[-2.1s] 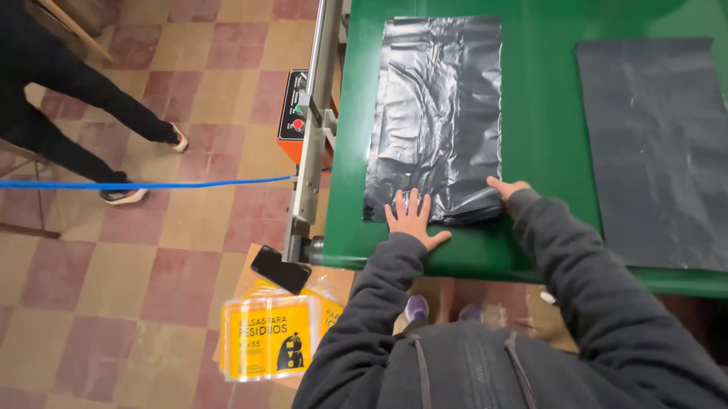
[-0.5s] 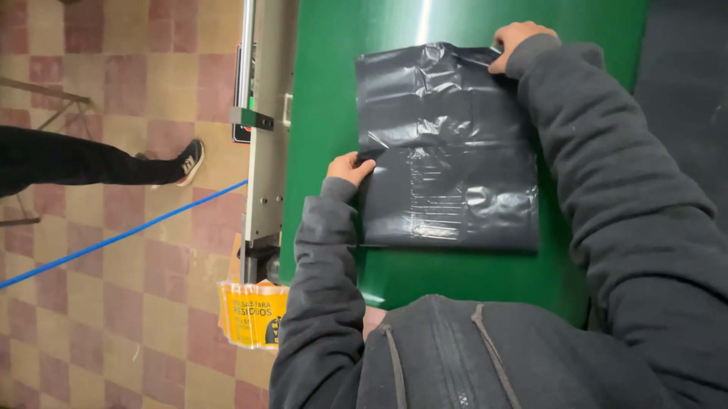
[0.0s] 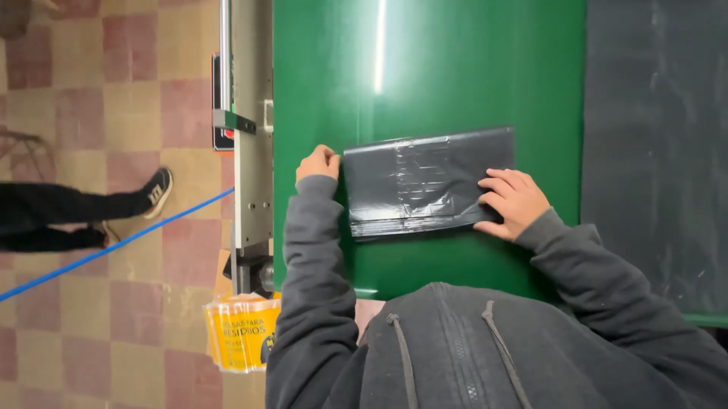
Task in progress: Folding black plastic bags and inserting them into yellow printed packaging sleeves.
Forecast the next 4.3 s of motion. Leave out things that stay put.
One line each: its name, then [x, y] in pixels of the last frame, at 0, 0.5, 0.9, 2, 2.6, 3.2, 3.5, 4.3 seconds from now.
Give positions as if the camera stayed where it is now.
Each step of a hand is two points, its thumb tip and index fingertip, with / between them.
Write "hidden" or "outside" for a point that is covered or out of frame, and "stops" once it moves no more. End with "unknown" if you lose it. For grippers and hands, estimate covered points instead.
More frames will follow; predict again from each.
black plastic bag stack: [429, 184] [426, 199] [449, 238] [439, 230] stops
black plastic bag stack: [657, 148] [657, 148] [657, 148] [626, 138] [631, 163] [609, 168] [619, 190] [628, 204]
left hand: [340, 156]/[335, 152] [409, 231]/[392, 183] [419, 255]/[422, 251] [633, 313]/[643, 265] [634, 223]/[624, 213] [583, 155]/[572, 150] [572, 154]/[561, 150] [591, 269]/[593, 259]
right hand: [482, 218]/[482, 198] [448, 179]/[470, 138] [443, 278]/[438, 260] [717, 256]/outside outside [720, 71]/outside outside [620, 282]/[630, 243]

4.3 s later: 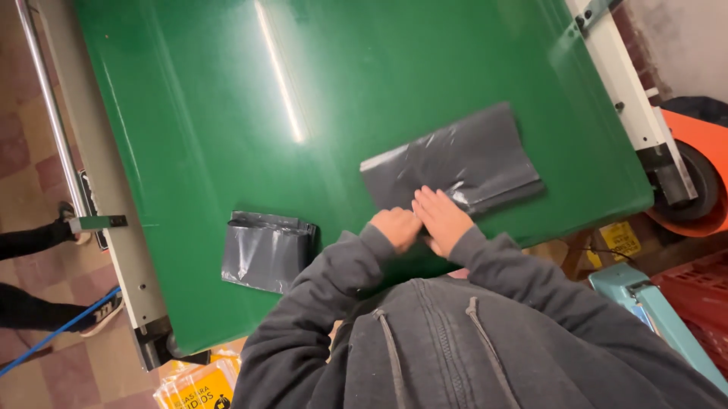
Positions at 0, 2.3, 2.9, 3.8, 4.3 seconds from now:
black plastic bag stack: [453, 166] [440, 219] [447, 237] [415, 250] [413, 263]
yellow printed packaging sleeve: [198, 390] [163, 390] [363, 158] [368, 158] [391, 193]
left hand: [414, 235]/[413, 226] [189, 374]/[195, 370] [384, 193]/[380, 192] [393, 224]/[381, 218] [368, 255]/[364, 254]
right hand: [429, 238]/[416, 204] [437, 217]/[446, 207] [477, 227]/[472, 212] [428, 208]/[436, 197] [450, 226]/[453, 234]

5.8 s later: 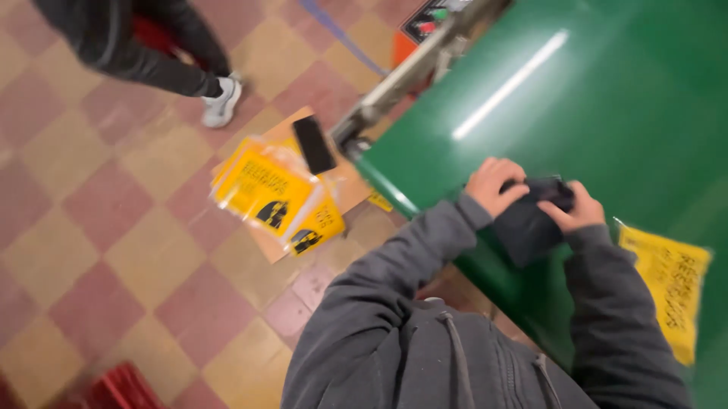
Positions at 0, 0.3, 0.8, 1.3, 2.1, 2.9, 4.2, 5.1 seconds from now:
black plastic bag stack: [531, 219] [516, 223] [505, 222] [509, 231] [528, 290] [482, 267] [496, 291] hidden
yellow printed packaging sleeve: [667, 289] [667, 289] [667, 289] [667, 289] [667, 289] [667, 289] [667, 289] [628, 344]
yellow printed packaging sleeve: [264, 190] [259, 191] [257, 185] [347, 143] [494, 164] [505, 165] [487, 233] [632, 280]
left hand: [519, 188]/[512, 177] [317, 200]/[313, 195] [285, 209]/[280, 207] [380, 162]/[381, 160] [502, 223]/[505, 214] [523, 229]/[534, 216] [456, 260]/[453, 254] [683, 321]/[697, 298]
right hand: [538, 204]/[558, 186] [536, 214]/[554, 207] [524, 217]/[537, 212] [536, 229]/[538, 220] [558, 303]/[558, 285] [507, 264]/[516, 252] [535, 293]/[531, 299] [684, 354]/[683, 359]

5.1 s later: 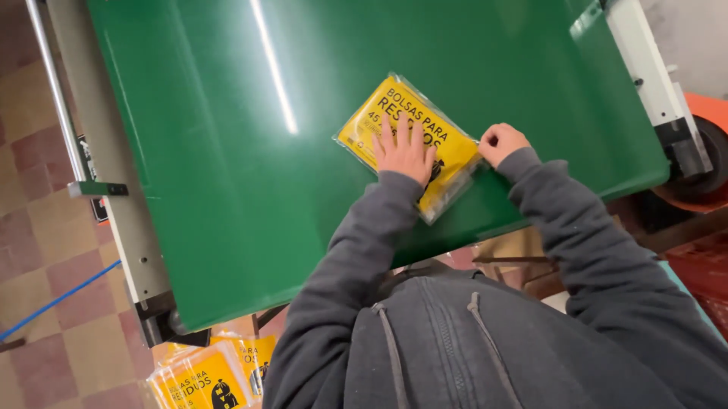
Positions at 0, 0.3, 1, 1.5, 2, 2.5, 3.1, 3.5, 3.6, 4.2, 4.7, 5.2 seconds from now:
yellow printed packaging sleeve: [449, 185] [448, 190] [470, 188] [637, 392] outside outside outside outside outside outside outside outside
yellow printed packaging sleeve: [407, 142] [408, 143] [462, 177] outside [573, 358] [590, 347] [628, 365] [627, 364] [629, 362] stops
left hand: [431, 151]/[417, 130] [453, 160]/[424, 116] [488, 216]/[482, 168] [590, 383]/[605, 371] [598, 319]/[591, 315] [635, 308]/[620, 298] [651, 403]/[681, 374] [650, 400]/[683, 371] [650, 399]/[684, 372] outside outside outside
right hand: [481, 143]/[485, 145] [477, 151]/[484, 143] [503, 237]/[502, 226] outside outside outside outside/[695, 402] outside outside outside outside outside

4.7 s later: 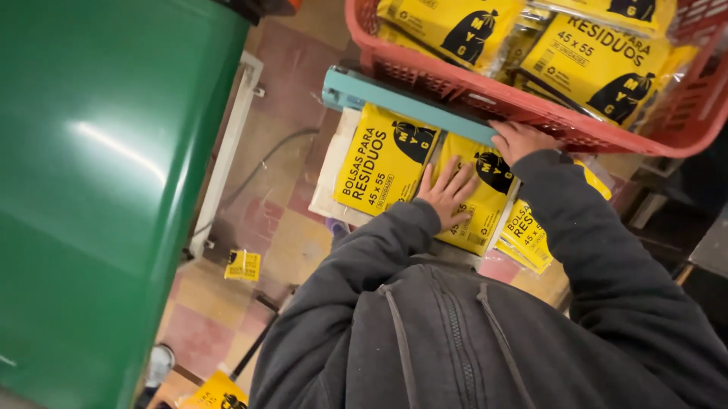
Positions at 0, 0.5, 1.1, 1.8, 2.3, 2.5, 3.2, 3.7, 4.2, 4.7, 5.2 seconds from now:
yellow printed packaging sleeve: [474, 193] [470, 192] [465, 192] [467, 191] [467, 195] [475, 188] [402, 196] outside hidden hidden hidden
yellow printed packaging sleeve: [384, 161] [384, 161] [384, 161] [384, 161] [398, 163] [400, 174] [395, 194] outside hidden hidden hidden
black plastic bag stack: hidden hidden hidden hidden hidden hidden [25, 333] [25, 333] outside outside outside
left hand: [469, 216]/[474, 174] [443, 235]/[455, 214] [431, 249]/[442, 237] [421, 231]/[422, 217] [381, 165]/[359, 150] [382, 171]/[373, 159] [361, 185]/[356, 169] [270, 212]/[265, 202] [48, 293]/[20, 298] [80, 289]/[38, 285] [79, 288]/[41, 285]
right hand: [494, 136]/[492, 120] [493, 135]/[492, 119] [493, 135]/[492, 119] [493, 133]/[494, 118] [495, 202]/[514, 185] [489, 200]/[511, 189] [424, 205]/[435, 186] outside [118, 193]/[120, 193] [39, 220]/[84, 210] [43, 253]/[52, 230]

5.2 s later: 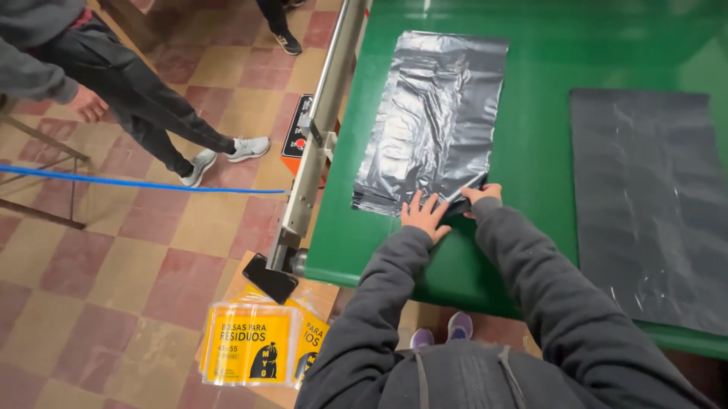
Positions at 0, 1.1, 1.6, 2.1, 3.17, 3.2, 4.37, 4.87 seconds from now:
black plastic bag stack: [432, 125] [468, 168] [462, 169] [465, 200] [480, 227] [484, 230] [432, 224] [432, 224]
black plastic bag stack: [648, 207] [648, 207] [648, 207] [648, 207] [648, 207] [648, 207] [638, 208] [633, 214]
left hand: [449, 231]/[447, 202] [411, 171]/[401, 168] [403, 174]/[396, 179] [398, 185]/[392, 185] [453, 263]/[446, 257] [458, 264]/[452, 259] [579, 319]/[603, 274] [591, 295]/[586, 288]
right hand: [460, 188]/[477, 188] [532, 138]/[534, 135] [494, 124]/[498, 109] [531, 213]/[525, 200] [463, 276]/[459, 242] [466, 282]/[460, 250] unknown

